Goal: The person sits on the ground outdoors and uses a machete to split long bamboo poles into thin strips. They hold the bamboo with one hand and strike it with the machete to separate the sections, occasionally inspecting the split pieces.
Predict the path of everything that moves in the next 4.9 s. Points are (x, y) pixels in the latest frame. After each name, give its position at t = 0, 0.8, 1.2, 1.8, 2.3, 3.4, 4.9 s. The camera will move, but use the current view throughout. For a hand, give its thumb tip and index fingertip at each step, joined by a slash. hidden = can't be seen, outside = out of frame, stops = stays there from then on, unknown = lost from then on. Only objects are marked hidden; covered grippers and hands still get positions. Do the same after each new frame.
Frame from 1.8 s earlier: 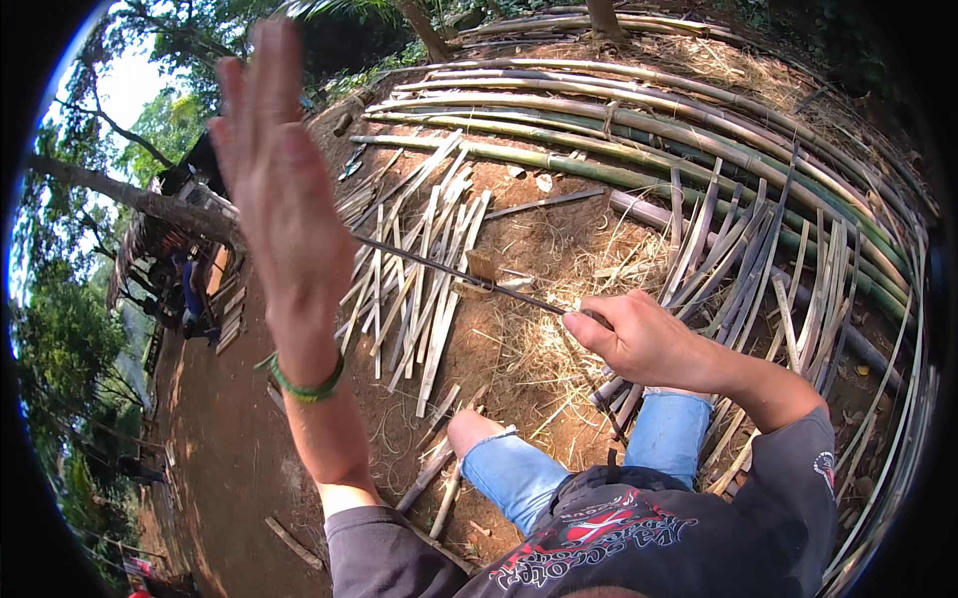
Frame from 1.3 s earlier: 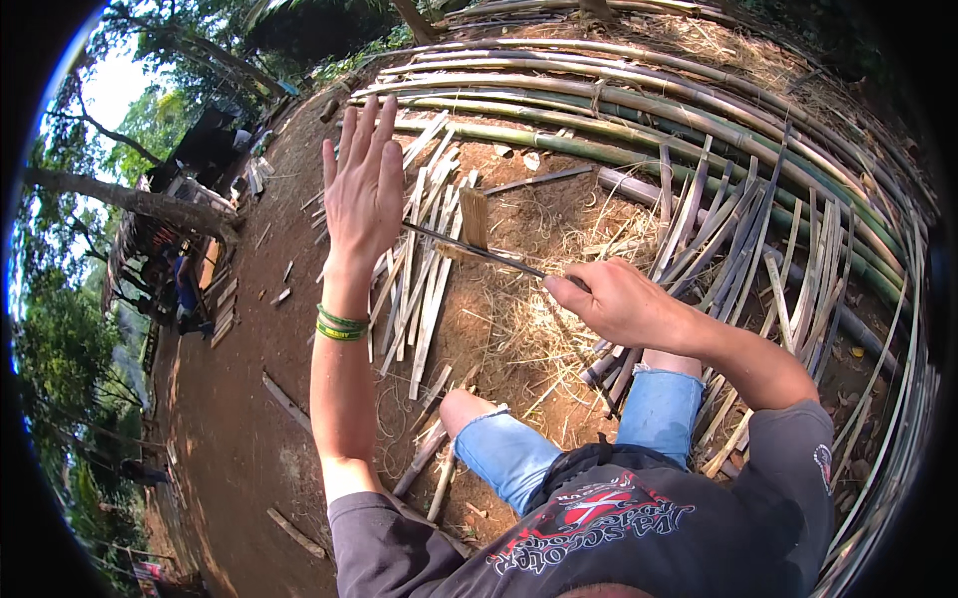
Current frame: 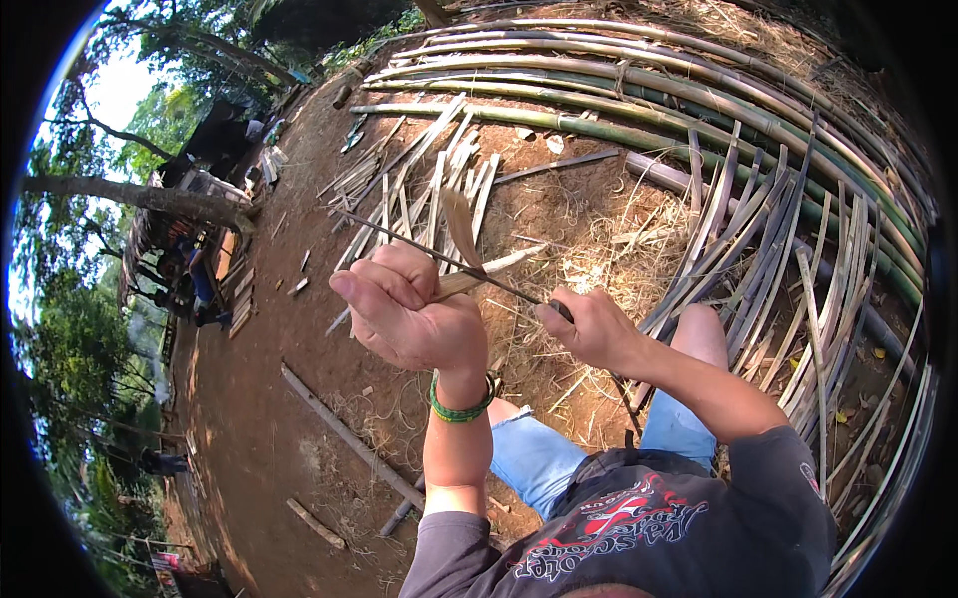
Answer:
machete: (457, 265) (505, 275) (515, 283) (449, 280) (457, 280) (547, 262) (481, 261)
bamboo slat with dark outer skin: (486, 269) (525, 295) (519, 298) (496, 309) (494, 298) (544, 264) (497, 276)
thin pale bamboo strip: (461, 229) (544, 223) (554, 218) (519, 253) (522, 243) (607, 170) (503, 209)
left hand: (335, 281)/(403, 302) (395, 333)/(468, 346) (388, 335)/(463, 344) (392, 352)/(464, 359) (389, 350)/(464, 357) (388, 328)/(457, 339) (345, 296)/(402, 319)
right hand: (530, 322)/(562, 326) (558, 311)/(579, 354) (563, 331)/(583, 358) (544, 333)/(568, 348) (550, 323)/(574, 337) (573, 295)/(586, 311) (535, 298)/(551, 317)

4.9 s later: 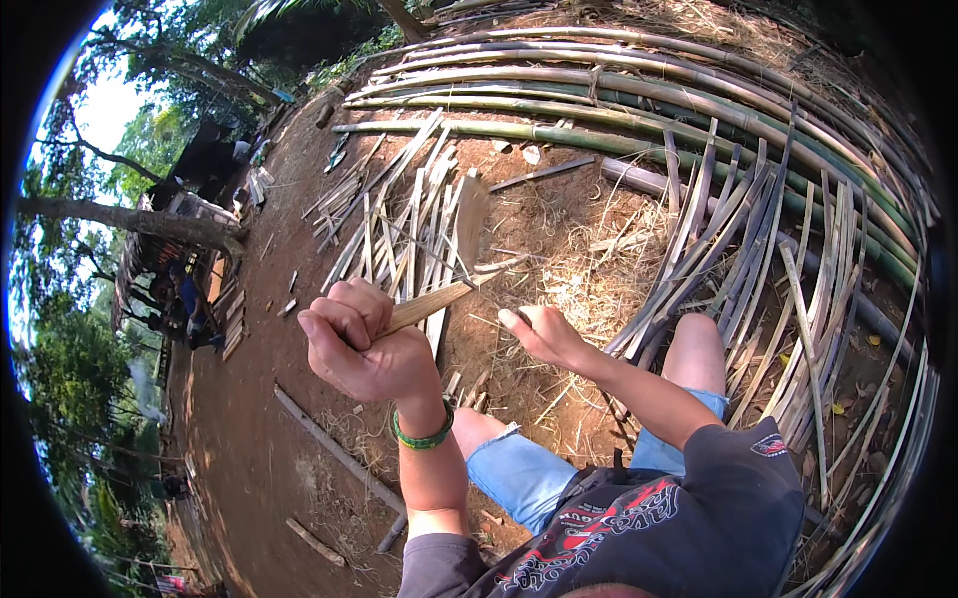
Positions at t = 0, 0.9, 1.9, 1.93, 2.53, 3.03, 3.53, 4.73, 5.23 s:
machete: (458, 274) (519, 301) (537, 311) (541, 312) (538, 313) (544, 312) (546, 313) (554, 329) (557, 323)
bamboo slat with dark outer skin: (449, 295) (420, 308) (434, 288) (439, 287) (417, 291) (423, 276) (421, 273) (423, 295) (445, 377)
thin pale bamboo strip: (470, 221) (591, 212) (581, 152) (595, 163) (588, 163) (541, 159) (598, 160) (666, 248) (640, 259)
left hand: (299, 320)/(357, 340) (202, 271)/(252, 304) (212, 244)/(269, 287) (214, 242)/(271, 284) (205, 275)/(256, 310) (213, 231)/(257, 274) (213, 224)/(251, 256) (192, 275)/(236, 309) (253, 519)/(306, 530)
right hand: (513, 309)/(531, 328) (530, 315)/(550, 342) (552, 326)/(564, 350) (552, 322)/(563, 349) (544, 323)/(559, 350) (553, 323)/(565, 342) (545, 320)/(558, 341) (556, 339)/(566, 364) (553, 341)/(566, 356)

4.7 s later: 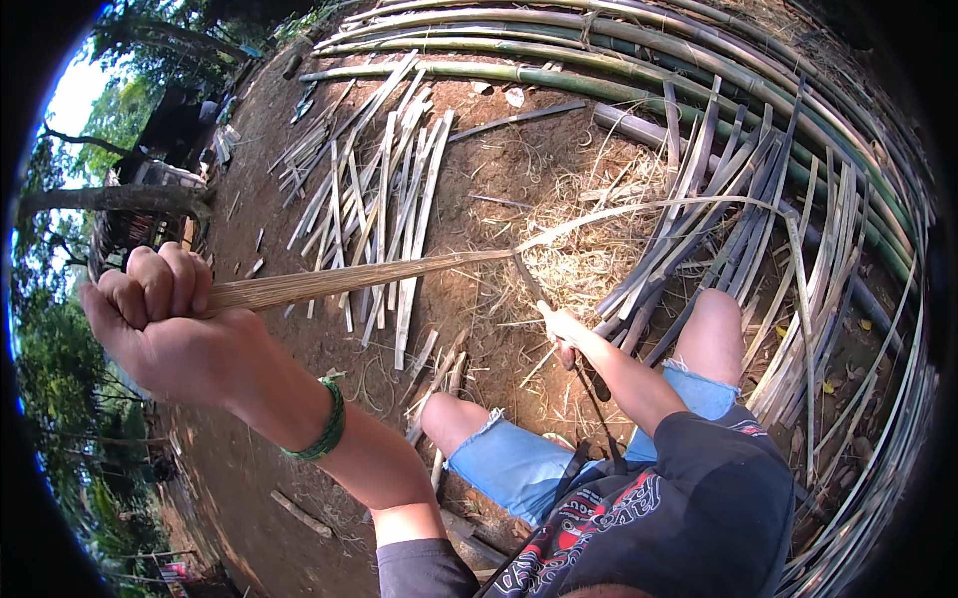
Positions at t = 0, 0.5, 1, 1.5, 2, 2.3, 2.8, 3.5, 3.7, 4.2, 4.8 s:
machete: (534, 289) (538, 282) (474, 345) (452, 366) (460, 363) (492, 326) (497, 315) (525, 287) (471, 333) (523, 295) (425, 334)
bamboo slat with dark outer skin: (382, 274) (419, 370) (405, 407) (413, 435) (433, 413) (436, 412) (424, 399) (417, 373) (414, 368) (412, 364) (383, 375)
thin pale bamboo strip: (659, 203) (633, 214) stops
left hand: (88, 291)/(139, 328) (222, 576)/(282, 577) outside outside outside outside outside outside outside outside/(291, 591) (193, 565)/(266, 555)
right hand: (537, 300)/(549, 327) (533, 302)/(548, 318) (511, 380)/(531, 389) (522, 426)/(548, 426) (532, 414)/(556, 414) (545, 364)/(564, 370) (542, 354)/(561, 361) (547, 317)/(567, 332) (528, 344)/(547, 348) (541, 313)/(554, 323) (489, 371)/(506, 378)

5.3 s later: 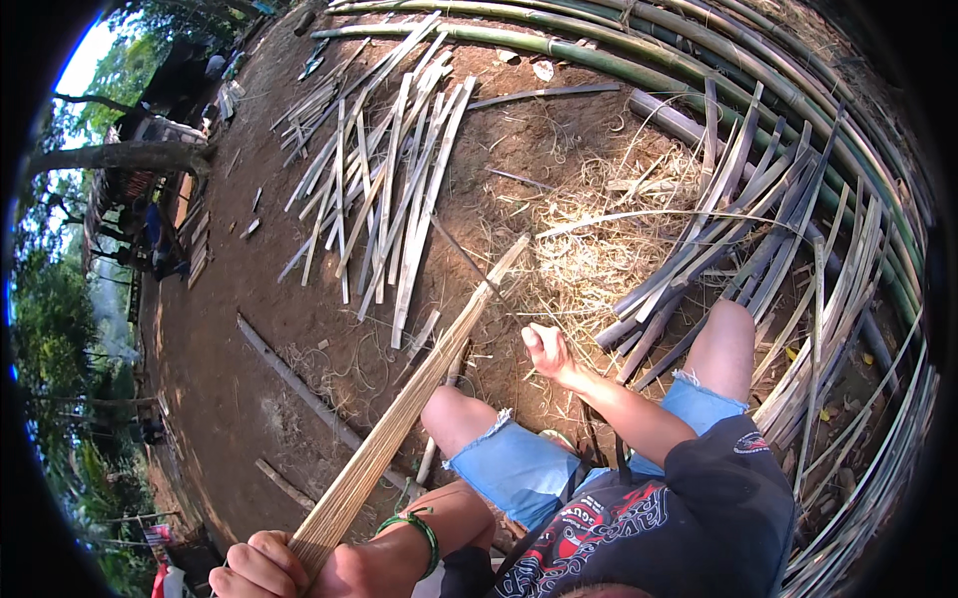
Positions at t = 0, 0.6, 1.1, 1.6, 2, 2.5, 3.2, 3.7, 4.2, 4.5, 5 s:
machete: (491, 286) (479, 290) (504, 303) (543, 276) (530, 275) (500, 275) (593, 299) (588, 317) (565, 289) (570, 281) (486, 243)
bamboo slat with dark outer skin: (419, 389) (396, 395) (401, 380) (397, 376) (383, 371) (356, 340) (406, 268) (528, 226) (492, 215) (385, 221) (366, 215)
left hand: outside outside (188, 597)/outside (166, 578)/(230, 583) (154, 543)/(209, 561) (98, 453)/(143, 478) unknown
right hand: (518, 341)/(529, 348) (517, 343)/(522, 346) (532, 315)/(540, 322) (543, 290)/(549, 313) (530, 293)/(539, 312) (522, 306)/(533, 322) (594, 317)/(608, 328) (574, 307)/(578, 315) (597, 292)/(600, 313) (578, 293)/(582, 316) (516, 308)/(519, 308)

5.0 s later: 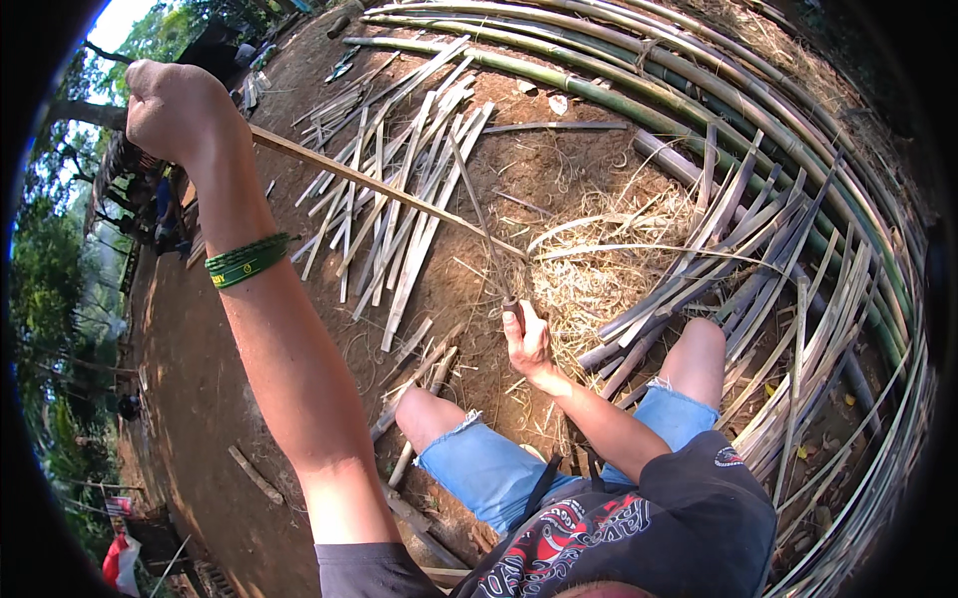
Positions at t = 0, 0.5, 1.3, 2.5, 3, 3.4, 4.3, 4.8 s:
machete: (491, 250) (513, 229) (555, 295) (587, 321) (573, 332) (452, 257) (537, 288) (548, 288)
bamboo slat with dark outer skin: (397, 194) (379, 200) (390, 188) (336, 216) (367, 210) (360, 217) (407, 248) (387, 261)
left hand: (141, 74)/(169, 79) (130, 86)/(147, 124) (123, 104)/(146, 128) (149, 141)/(174, 128) (131, 139)/(169, 132) (93, 203)/(169, 173) (109, 268)/(158, 308) (114, 269)/(153, 291)
right hand: (510, 312)/(513, 315) (532, 278)/(534, 284) (543, 315)/(546, 337) (603, 325)/(594, 350) (585, 347)/(573, 371) (489, 332)/(491, 347) (541, 322)/(544, 344) (551, 303)/(555, 328)

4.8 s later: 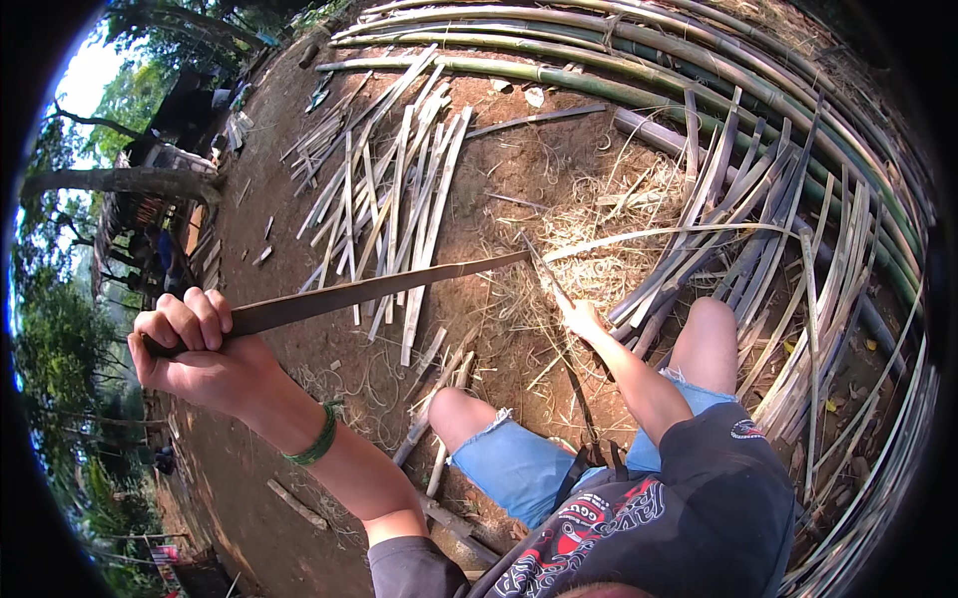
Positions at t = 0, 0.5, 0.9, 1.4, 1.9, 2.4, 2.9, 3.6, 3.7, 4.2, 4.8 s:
machete: (554, 281) (502, 270) (531, 218) (539, 181) (484, 333) (590, 157) (618, 132) (608, 192) (609, 196) (557, 286) (493, 318)
bamboo slat with dark outer skin: (382, 286) (413, 401) (476, 319) (511, 280) (522, 240) (563, 281) (587, 306) (534, 382) (529, 391) (459, 430) (458, 435)
left hand: (132, 331)/(172, 345) (247, 571)/(309, 566) (426, 556)/(410, 510) (509, 413)/(525, 389) (529, 378)/(538, 368) (528, 462)/(537, 460) (516, 489)/(528, 485) (518, 477)/(509, 446) (505, 474)/(512, 447) (366, 577)/(407, 487) outside/(322, 593)
right hand: (559, 296)/(567, 319) (515, 295)/(509, 316) (502, 264)/(505, 257) (524, 267)/(534, 250) (573, 341)/(599, 315) (645, 222)/(668, 222) (667, 178)/(681, 185) (643, 247)/(654, 265) (639, 260)/(646, 276) (591, 339)/(598, 359) (549, 366)/(553, 385)

